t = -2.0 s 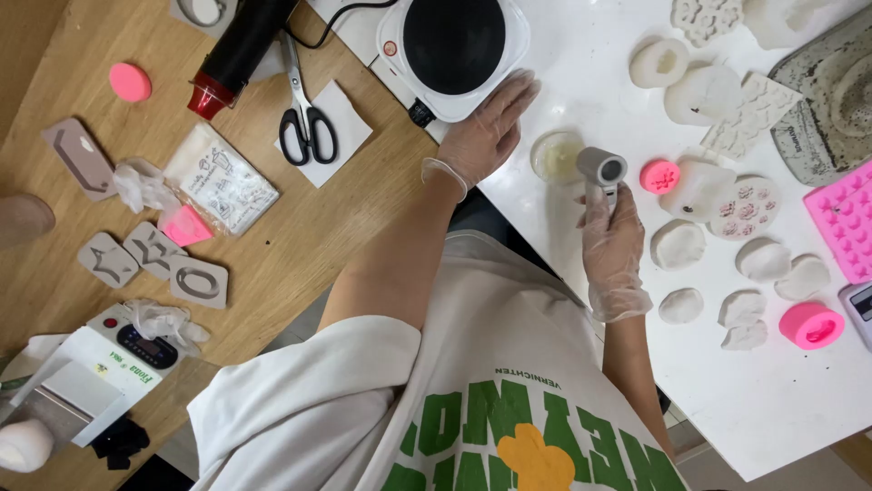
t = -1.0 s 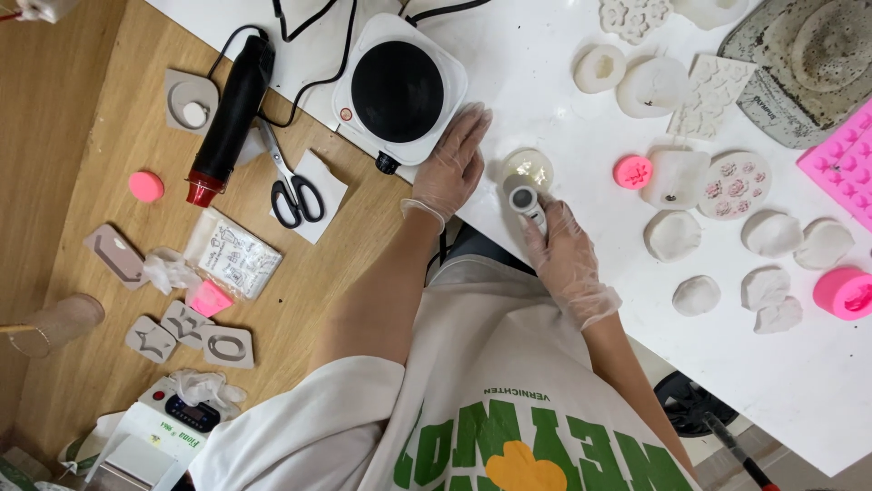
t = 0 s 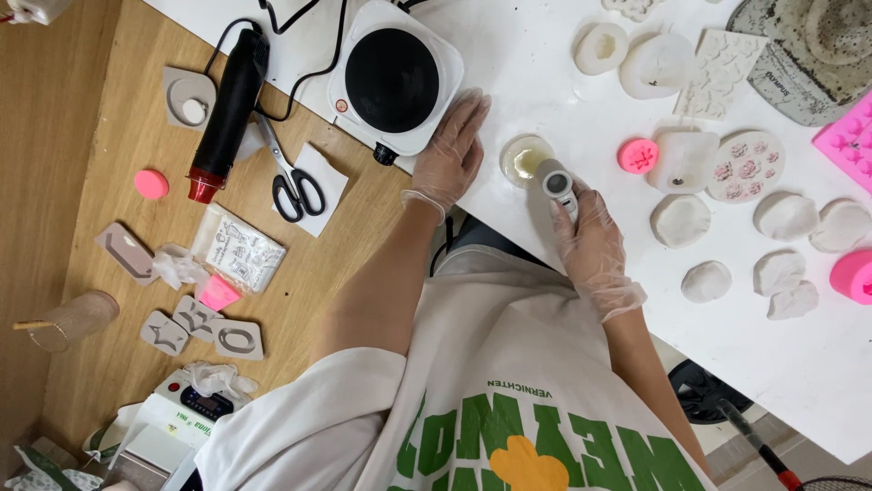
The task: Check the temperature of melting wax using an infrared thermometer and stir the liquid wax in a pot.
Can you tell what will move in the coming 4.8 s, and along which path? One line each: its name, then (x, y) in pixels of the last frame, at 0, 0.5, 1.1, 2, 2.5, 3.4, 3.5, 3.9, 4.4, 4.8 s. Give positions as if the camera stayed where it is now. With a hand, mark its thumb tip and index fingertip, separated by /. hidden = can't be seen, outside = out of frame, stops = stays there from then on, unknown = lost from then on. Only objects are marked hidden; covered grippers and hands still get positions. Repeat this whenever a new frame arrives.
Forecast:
gray handheld infrared thermometer: (556, 183) (537, 201) (525, 202) (558, 191) (535, 192) (551, 208) (538, 218) (550, 176) (508, 195) (544, 195)
right hand: (554, 203)/(568, 182) (533, 221)/(550, 199) (520, 223)/(537, 199) (556, 215)/(572, 193) (535, 217)/(549, 187) (551, 231)/(567, 204) (538, 239)/(550, 209) (547, 202)/(563, 180) (506, 217)/(521, 200) (541, 216)/(555, 206)

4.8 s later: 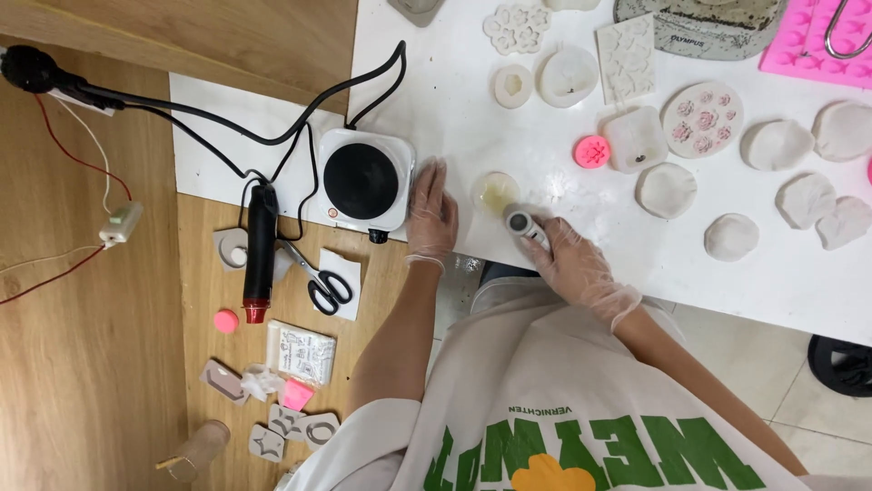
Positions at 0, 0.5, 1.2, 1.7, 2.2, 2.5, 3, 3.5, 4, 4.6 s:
gray handheld infrared thermometer: (520, 222) (499, 201) (534, 168) (533, 168) (525, 179) (532, 175) (528, 162) (523, 189) (538, 159) (572, 190)
left hand: (445, 195)/(447, 164) (454, 198)/(454, 168) (493, 226)/(471, 185) (530, 243)/(478, 184) (516, 239)/(479, 186) (512, 236)/(476, 183) (507, 235)/(478, 181) (512, 240)/(480, 191) (527, 224)/(479, 179) (537, 209)/(478, 181)
right hand: (522, 242)/(537, 228) (506, 223)/(519, 207) (547, 199)/(550, 162) (543, 199)/(551, 166) (528, 210)/(550, 167) (539, 205)/(555, 166) (543, 187)/(555, 151) (528, 214)/(543, 185) (540, 207)/(554, 163) (559, 196)/(560, 201)

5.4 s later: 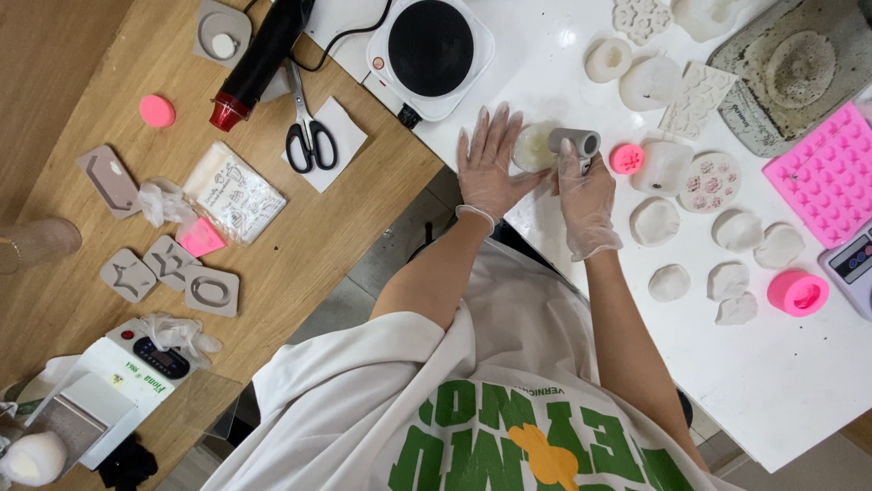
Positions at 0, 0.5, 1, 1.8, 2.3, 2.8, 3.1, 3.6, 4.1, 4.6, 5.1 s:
gray handheld infrared thermometer: (576, 143) (574, 132) (571, 130) (576, 135) (580, 146) (575, 153) (574, 159) (587, 167) (570, 158) (556, 146) (564, 152)
right hand: (558, 144)/(563, 162) (553, 135)/(567, 147) (554, 131)/(561, 156) (557, 139)/(570, 157) (560, 149)/(573, 164) (563, 155)/(568, 161) (560, 164)/(566, 171) (572, 165)/(573, 187) (553, 156)/(557, 181) (540, 149)/(551, 173) (545, 155)/(555, 177)

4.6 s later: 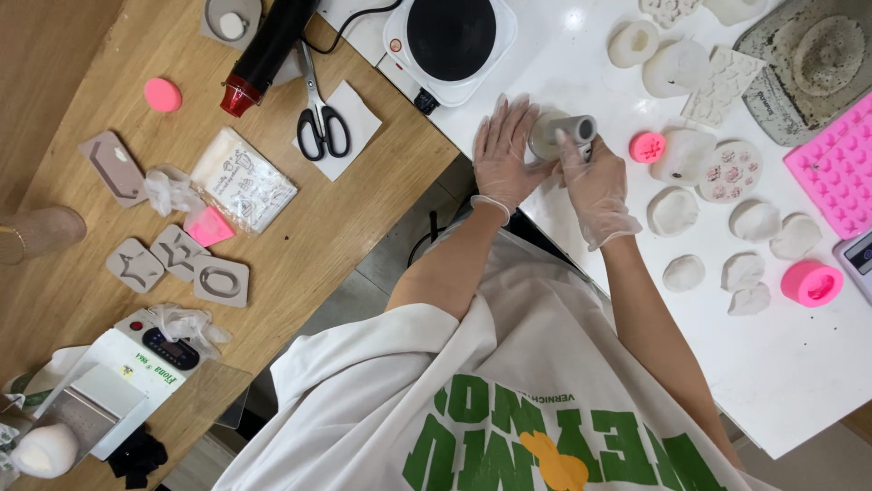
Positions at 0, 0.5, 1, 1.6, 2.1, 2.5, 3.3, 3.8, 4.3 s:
gray handheld infrared thermometer: (574, 131) (582, 136) (581, 141) (593, 147) (603, 153) (588, 163) (573, 143) (579, 134) (578, 118)
right hand: (557, 134)/(568, 158) (562, 140)/(571, 162) (565, 145)/(580, 160) (576, 147)/(584, 165) (582, 155)/(583, 177) (572, 167)/(579, 188) (556, 150)/(580, 160) (560, 139)/(587, 148) (558, 125)/(584, 134)

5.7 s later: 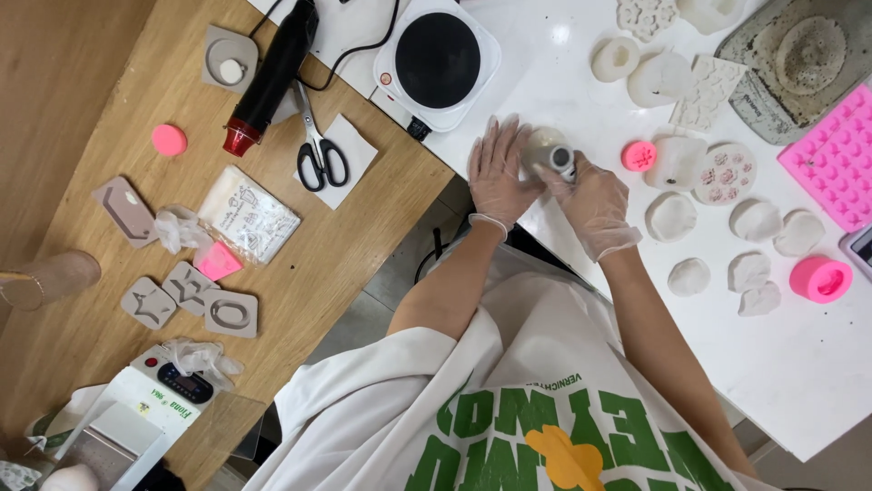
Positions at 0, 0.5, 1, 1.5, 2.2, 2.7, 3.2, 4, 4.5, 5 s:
gray handheld infrared thermometer: (556, 158) (559, 158) (568, 161) (578, 165) (587, 169) (565, 150) (565, 135) (567, 129) (555, 132) (570, 123)
right hand: (537, 170)/(569, 166) (554, 176)/(573, 161) (549, 171)/(579, 172) (560, 175)/(586, 177) (573, 180)/(595, 174) (559, 170)/(580, 149) (559, 154)/(582, 131) (562, 150)/(580, 127) (558, 155)/(570, 122) (556, 143)/(591, 119)

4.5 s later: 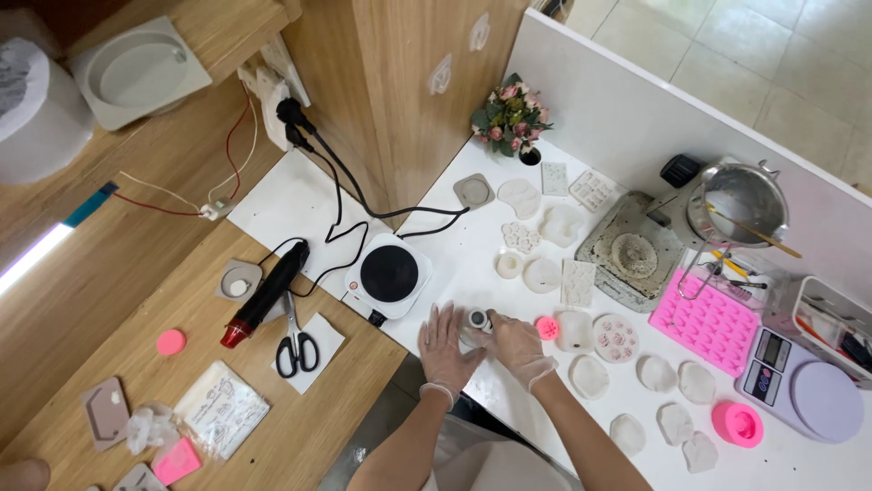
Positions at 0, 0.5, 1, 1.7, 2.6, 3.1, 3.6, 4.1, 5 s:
gray handheld infrared thermometer: (478, 321) (486, 313) (483, 311) (501, 313) (515, 345) (486, 351) (471, 375) (497, 385) (602, 479)
round translucent mold of pale wax: (471, 329) (471, 329) (471, 329) (471, 329) (471, 329) (471, 329) (470, 328) (478, 322) (573, 390)
left hand: (486, 351)/(459, 310) (484, 349)/(462, 308) (481, 348)/(462, 303) (481, 350)/(462, 306) (485, 357)/(456, 314) (478, 359)/(454, 314) (465, 353)/(460, 318) (488, 357)/(478, 311) (570, 448)/(551, 352)
right hand: (483, 337)/(488, 314) (478, 327)/(502, 311) (485, 324)/(494, 304) (493, 331)/(509, 318) (502, 353)/(523, 354) (479, 363)/(495, 350) (468, 391)/(482, 374) (489, 398)/(504, 380) (571, 466)/(613, 448)

